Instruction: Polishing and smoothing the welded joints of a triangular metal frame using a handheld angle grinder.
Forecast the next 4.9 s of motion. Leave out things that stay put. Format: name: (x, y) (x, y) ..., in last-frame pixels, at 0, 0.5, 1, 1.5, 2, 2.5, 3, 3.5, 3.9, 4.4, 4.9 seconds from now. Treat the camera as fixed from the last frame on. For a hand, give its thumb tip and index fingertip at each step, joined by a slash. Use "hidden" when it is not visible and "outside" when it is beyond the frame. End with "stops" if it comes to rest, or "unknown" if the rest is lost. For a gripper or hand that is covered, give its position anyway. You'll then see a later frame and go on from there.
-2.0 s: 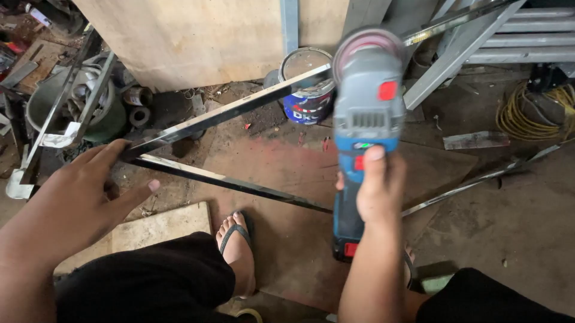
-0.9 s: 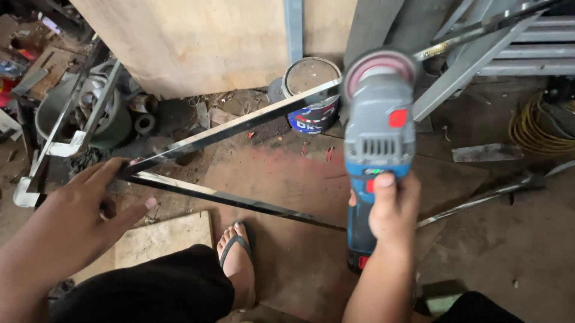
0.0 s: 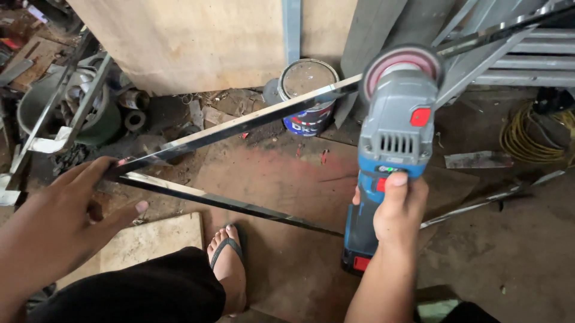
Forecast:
blue and gray cordless angle grinder: (392, 160) (330, 185) (334, 181) (375, 164) (315, 183) (331, 182) (343, 179) (351, 172) (404, 168) (406, 169) (379, 169)
left hand: (145, 209)/(107, 156) (156, 209)/(104, 155) (155, 205)/(108, 153) (149, 209)/(106, 152) (151, 205)/(111, 151) (149, 207)/(109, 151) (150, 208)/(108, 152) (145, 213)/(107, 153) (141, 215)/(101, 157) (144, 204)/(99, 155) (148, 200)/(96, 156)
right hand: (399, 172)/(367, 188) (337, 202)/(329, 192) (340, 201)/(334, 193) (382, 180)/(351, 189) (322, 206)/(319, 181) (336, 200)/(331, 184) (348, 197)/(340, 185) (356, 191)/(337, 188) (410, 187)/(373, 191) (416, 188)/(384, 187) (389, 184)/(359, 186)

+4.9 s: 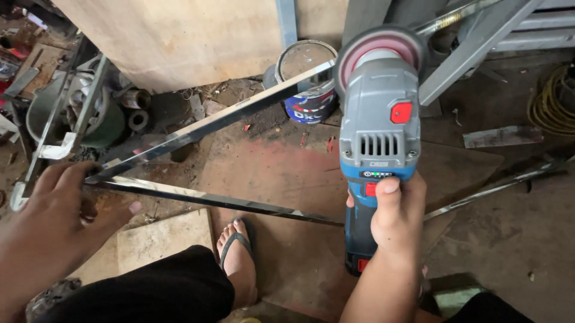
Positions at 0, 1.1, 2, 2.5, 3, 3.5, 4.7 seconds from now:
blue and gray cordless angle grinder: (378, 160) (364, 163) (343, 166) (349, 163) (371, 154) (349, 165) (294, 175)
left hand: (140, 205)/(87, 163) (140, 217)/(85, 164) stops
right hand: (388, 177)/(359, 178) (380, 181)/(345, 184) (364, 188)/(328, 189) (368, 190)/(343, 177) (384, 175)/(356, 166) (362, 185)/(341, 178) (310, 189)/(303, 163)

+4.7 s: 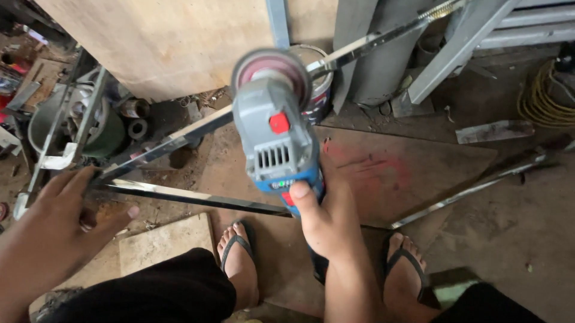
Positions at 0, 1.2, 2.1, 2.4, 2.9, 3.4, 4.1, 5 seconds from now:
blue and gray cordless angle grinder: (284, 170) (411, 149) (346, 163) (356, 161) (363, 157) (321, 169) (280, 186) (284, 179)
left hand: (138, 214)/(84, 172) (139, 209)/(89, 175) (137, 207)/(96, 173) (136, 212)/(90, 171) (136, 214)/(92, 172) (137, 214)/(94, 170) (137, 214)/(86, 173) (134, 216)/(87, 173)
right hand: (297, 182)/(293, 159) (436, 169)/(371, 181) (363, 183)/(341, 180) (372, 178)/(344, 173) (380, 174)/(340, 177) (338, 192)/(324, 175) (292, 205)/(291, 189) (297, 199)/(297, 177)

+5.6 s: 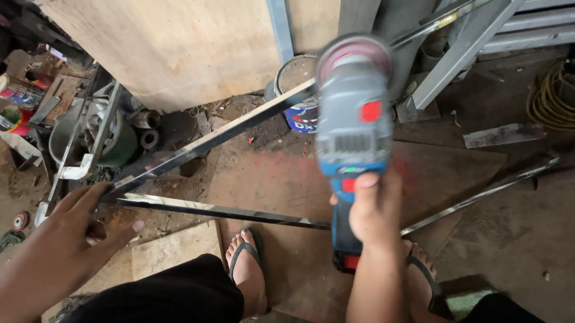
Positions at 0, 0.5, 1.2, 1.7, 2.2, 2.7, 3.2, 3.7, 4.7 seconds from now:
blue and gray cordless angle grinder: (353, 157) (333, 164) (314, 169) (387, 141) (405, 135) (380, 147) (378, 152) (392, 141) (432, 121)
left hand: (143, 227)/(107, 182) (140, 230)/(104, 179) (146, 224)/(101, 178) (148, 225)/(106, 178) (152, 217)/(100, 175) (150, 218)/(102, 178) stops
right hand: (369, 177)/(339, 185) (351, 184)/(331, 175) (331, 192)/(318, 170) (407, 151)/(368, 175) (431, 146)/(380, 165) (404, 160)/(359, 182) (403, 167)/(374, 169) (416, 158)/(386, 159) (464, 123)/(412, 152)

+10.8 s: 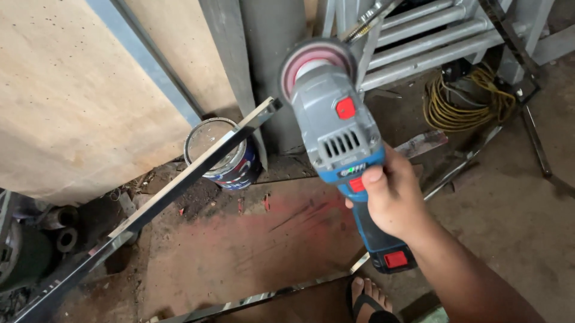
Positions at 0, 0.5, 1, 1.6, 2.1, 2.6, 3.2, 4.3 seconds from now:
blue and gray cordless angle grinder: (347, 161) (424, 93) (465, 160) (439, 229) outside (306, 252) (275, 244) (256, 245)
right hand: (372, 167)/(352, 177) (456, 88)/(403, 123) (525, 158)/(433, 158) (472, 33)/(366, 132) outside/(286, 285) (260, 296)/(270, 250) (244, 284)/(257, 294) (236, 284)/(247, 286)

